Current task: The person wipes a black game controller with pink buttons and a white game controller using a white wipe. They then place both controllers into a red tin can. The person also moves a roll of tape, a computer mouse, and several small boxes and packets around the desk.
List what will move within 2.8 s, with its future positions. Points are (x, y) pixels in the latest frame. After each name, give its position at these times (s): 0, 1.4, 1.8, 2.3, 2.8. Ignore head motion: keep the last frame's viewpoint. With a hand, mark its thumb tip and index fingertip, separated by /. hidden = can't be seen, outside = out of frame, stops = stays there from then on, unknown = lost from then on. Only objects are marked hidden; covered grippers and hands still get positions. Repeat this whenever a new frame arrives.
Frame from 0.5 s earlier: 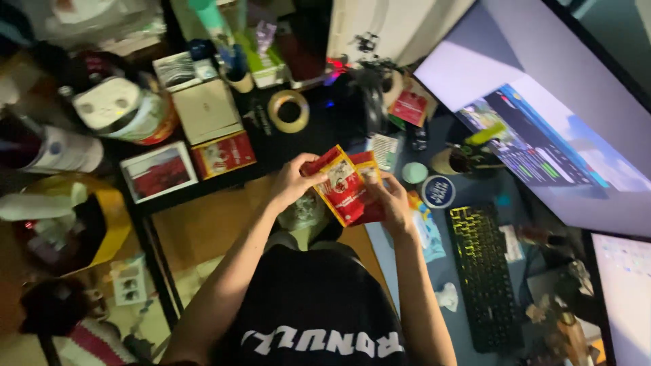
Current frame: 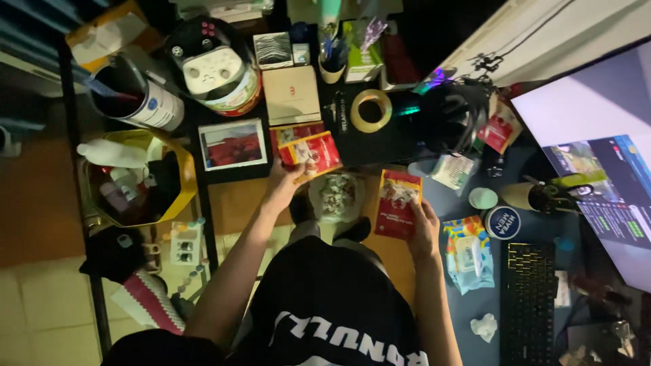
red and yellow packet: (310, 155) (297, 138) (290, 135) hidden hidden
red and yellow packet: (398, 204) (350, 197) (331, 174) (299, 142) (301, 141)
left hand: (307, 161)/(291, 150) (310, 161)/(314, 141) (316, 161)/(316, 152) (283, 140)/(274, 139) (301, 161)/(298, 132)
right hand: (411, 198)/(411, 197) (358, 196)/(363, 183) (356, 179)/(353, 171) (359, 186)/(357, 180) (361, 188)/(356, 183)

